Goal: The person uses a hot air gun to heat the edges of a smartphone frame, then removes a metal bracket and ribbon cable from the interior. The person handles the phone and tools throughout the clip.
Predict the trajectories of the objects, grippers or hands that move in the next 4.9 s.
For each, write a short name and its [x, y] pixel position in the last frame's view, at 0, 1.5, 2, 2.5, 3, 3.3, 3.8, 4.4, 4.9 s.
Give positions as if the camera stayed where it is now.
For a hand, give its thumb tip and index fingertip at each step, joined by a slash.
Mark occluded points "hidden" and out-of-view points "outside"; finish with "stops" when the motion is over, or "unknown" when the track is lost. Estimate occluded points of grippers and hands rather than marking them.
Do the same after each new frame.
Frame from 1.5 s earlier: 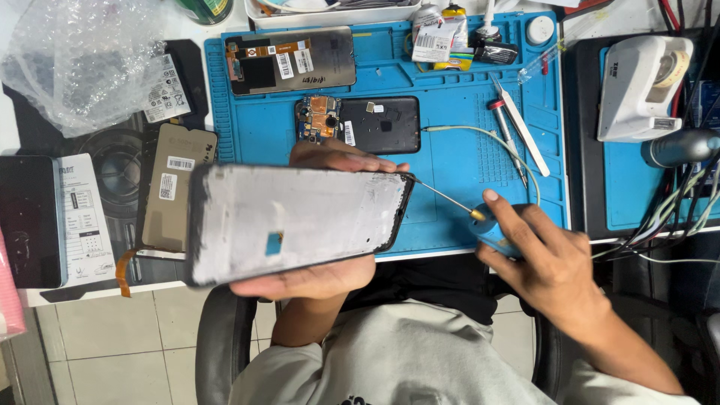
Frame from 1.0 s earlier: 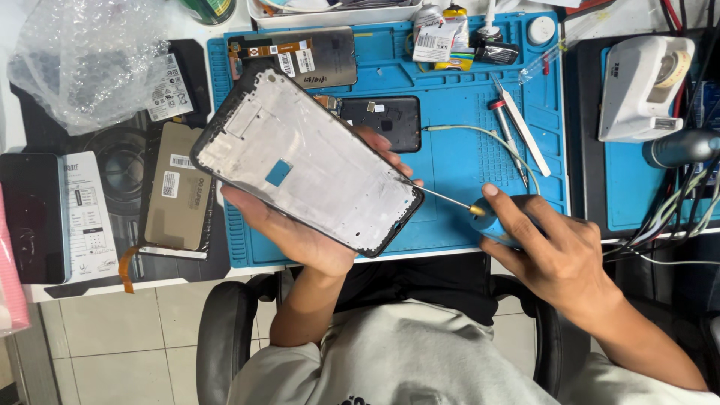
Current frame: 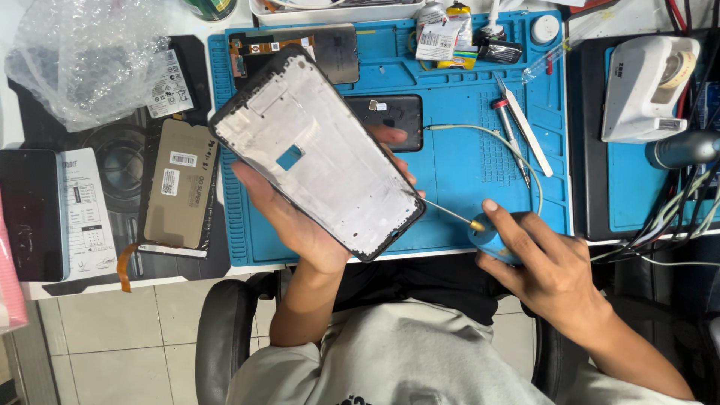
smartphone midframe with silver plate: [318, 155] [344, 159] [377, 175] [390, 180] [371, 176] [384, 187] [406, 208] [400, 198] [411, 206]
blue rotary tool with metal rod: [495, 237] [499, 232] [506, 218] [492, 235] [479, 249] [482, 240] [493, 220] [479, 242] [479, 224]
left hand: [225, 171]/[350, 110] [260, 171]/[380, 122] [294, 175]/[419, 139] [323, 194]/[415, 133] [311, 227]/[383, 133] [327, 217]/[410, 143] [346, 213]/[438, 153] [362, 240]/[412, 141] [390, 248]/[417, 157]
right hand: [479, 256]/[490, 203] [485, 251]/[497, 198] [489, 234]/[510, 178] [475, 244]/[501, 197] [465, 253]/[490, 208] [468, 246]/[491, 197] [479, 224]/[507, 174] [464, 249]/[493, 201] [463, 230]/[497, 182]

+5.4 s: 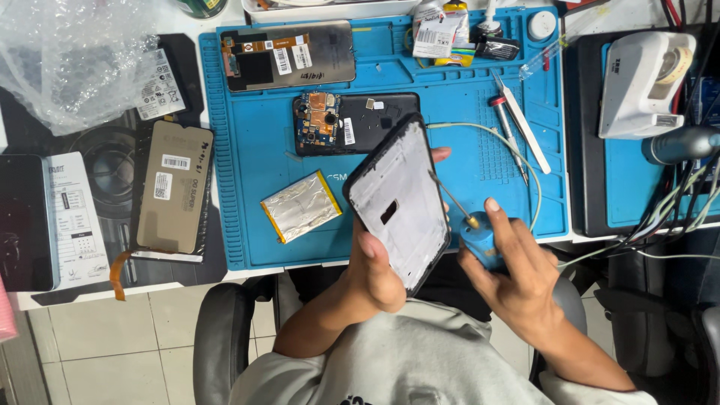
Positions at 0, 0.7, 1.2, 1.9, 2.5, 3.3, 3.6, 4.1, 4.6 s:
smartphone midframe with silver plate: [401, 204] [399, 228] [387, 235] [381, 219] [396, 235] [397, 230] [404, 231] [423, 203] [422, 206]
blue rotary tool with metal rod: [481, 239] [530, 198] [536, 198] [502, 230] [555, 208] [567, 209] [557, 217] [514, 229] [475, 240]
left hand: [367, 243]/[411, 145] [350, 242]/[436, 179] [329, 228]/[424, 185] [311, 212]/[427, 175] [334, 210]/[438, 191] [363, 246]/[428, 209] [375, 251]/[431, 203] [409, 257]/[442, 173] [420, 268]/[430, 185]
right hand: [467, 243]/[493, 199] [516, 208]/[539, 158] [527, 208]/[540, 158] [492, 242]/[502, 198] [547, 219]/[551, 173] [559, 216]/[568, 170] [546, 226]/[558, 178] [499, 234]/[527, 182] [452, 245]/[488, 196]

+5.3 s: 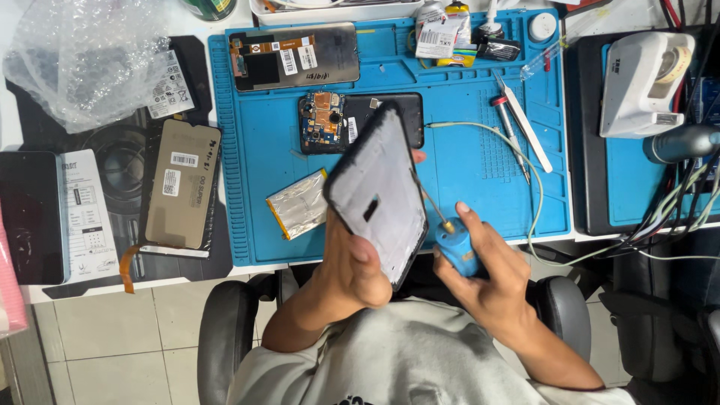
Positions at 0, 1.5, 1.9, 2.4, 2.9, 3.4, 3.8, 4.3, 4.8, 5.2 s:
smartphone midframe with silver plate: [378, 196] [349, 184] [345, 186] [370, 156] [372, 155] [387, 154] [430, 172] [366, 148] [364, 148] [373, 155]
blue rotary tool with metal rod: [458, 245] [455, 251] [479, 232] [494, 245] [496, 238] [523, 210] [576, 176] [426, 267] [415, 259] [415, 259]
left hand: [364, 244]/[393, 156] [282, 210]/[376, 144] [261, 207]/[378, 131] [275, 188]/[443, 129] [284, 191]/[441, 127] [315, 222]/[432, 119] [370, 251]/[414, 115] [282, 190]/[317, 76] [277, 189]/[332, 87] [292, 193]/[350, 87]
right hand: [442, 247]/[464, 204] [440, 250]/[459, 207] [456, 236]/[488, 188] [461, 261]/[503, 193] [453, 241]/[510, 186] [481, 211]/[540, 154] [527, 177]/[584, 117] [409, 271]/[427, 218] [401, 267]/[416, 214] [401, 264]/[415, 213]

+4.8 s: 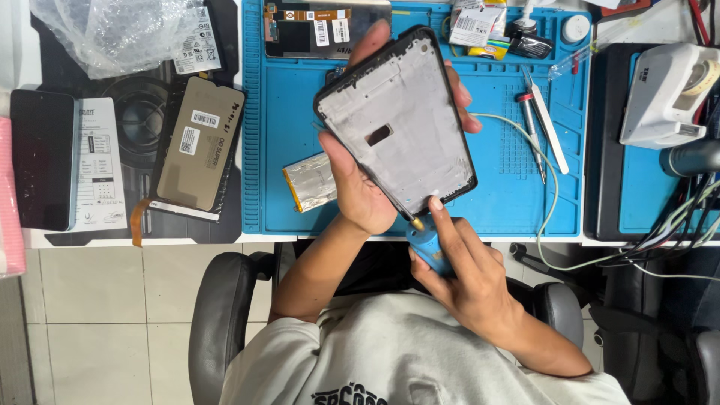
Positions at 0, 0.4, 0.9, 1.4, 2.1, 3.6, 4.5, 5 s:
smartphone midframe with silver plate: [399, 124] [406, 133] [403, 129] [443, 159] [418, 189] [420, 201] [447, 197] [458, 160]
blue rotary tool with metal rod: [430, 245] [431, 244] [430, 246] [571, 220] [518, 217] [552, 219] [543, 188] [670, 141]
left hand: [316, 149]/[380, 57] [330, 155]/[396, 60] [328, 155]/[384, 64] [454, 197]/[401, 109] [394, 235]/[383, 144] [331, 84]/[327, 79] [429, 274]/[416, 115] [396, 170]/[513, 170]
right hand: [413, 253]/[438, 199] [414, 250]/[438, 198] [415, 255]/[436, 201] [525, 226]/[585, 173] [518, 243]/[498, 179] [517, 239]/[546, 189] [511, 238]/[529, 152] [617, 147]/[641, 83]

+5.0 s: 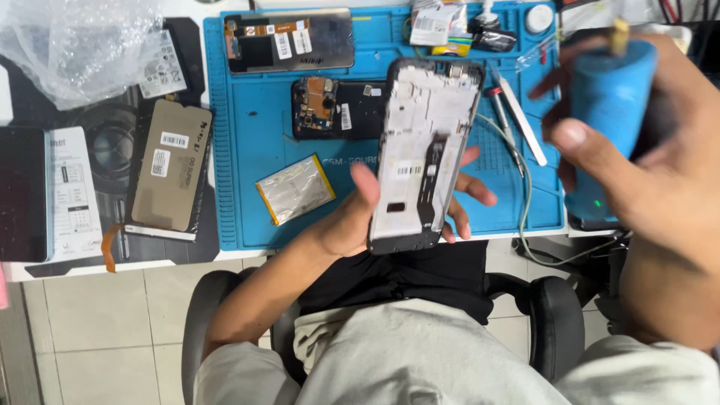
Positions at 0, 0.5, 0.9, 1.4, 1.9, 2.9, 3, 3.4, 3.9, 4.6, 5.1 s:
smartphone midframe with silver plate: [422, 155] [390, 141] [409, 141] [421, 145] [423, 148] [422, 150] [424, 149] [426, 152] [414, 138] [367, 179] [373, 191]
blue rotary tool with metal rod: [608, 118] [519, 230] [469, 235] [467, 235] [466, 236] [465, 236] [467, 236] [462, 236] [451, 236] [430, 279] [440, 286]
left hand: [351, 169]/[472, 160] [351, 158]/[428, 129] [386, 196]/[388, 109] [396, 196]/[413, 140] [404, 192]/[421, 140] [409, 190]/[430, 144] [410, 190]/[430, 143] [416, 196]/[430, 148] [419, 193]/[425, 147] [411, 249]/[355, 105] [407, 260]/[374, 165]
right hand: [559, 128]/[577, 65] [497, 253]/[513, 181] [459, 255]/[467, 189] [457, 255]/[463, 187] [453, 252]/[463, 185] [452, 250]/[462, 186] [453, 250]/[462, 184] [449, 249]/[459, 185] [438, 253]/[450, 188] [409, 291]/[442, 228] [421, 295]/[441, 237]

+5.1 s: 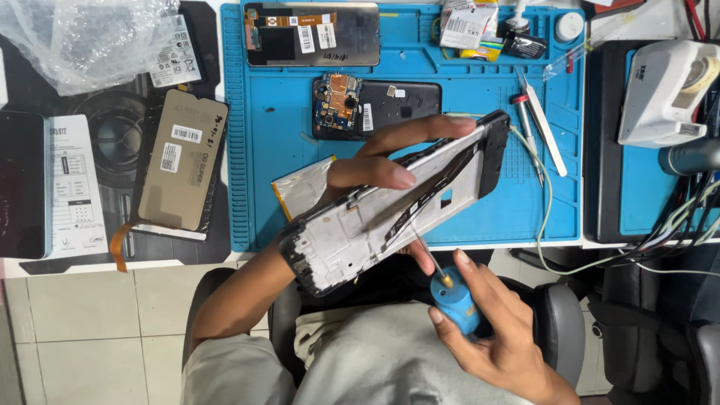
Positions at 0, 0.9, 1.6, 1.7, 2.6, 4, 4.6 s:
smartphone midframe with silver plate: [396, 202] [396, 187] [407, 186] [406, 185] [406, 184] [405, 178] [396, 180]
blue rotary tool with metal rod: [456, 301] [461, 302] [451, 298] [450, 299] [458, 295] [436, 280] [421, 275]
left hand: [433, 280]/[416, 184] [433, 242]/[409, 158] [434, 260]/[421, 172] [433, 261]/[418, 171] [435, 262]/[412, 165] [396, 179]/[383, 148] [394, 178]/[372, 138]
right hand: [434, 309]/[461, 252] [441, 320]/[464, 243] [435, 317]/[451, 245] [434, 316]/[451, 246] [440, 313]/[460, 239] [415, 292]/[449, 226] [399, 289]/[434, 220]

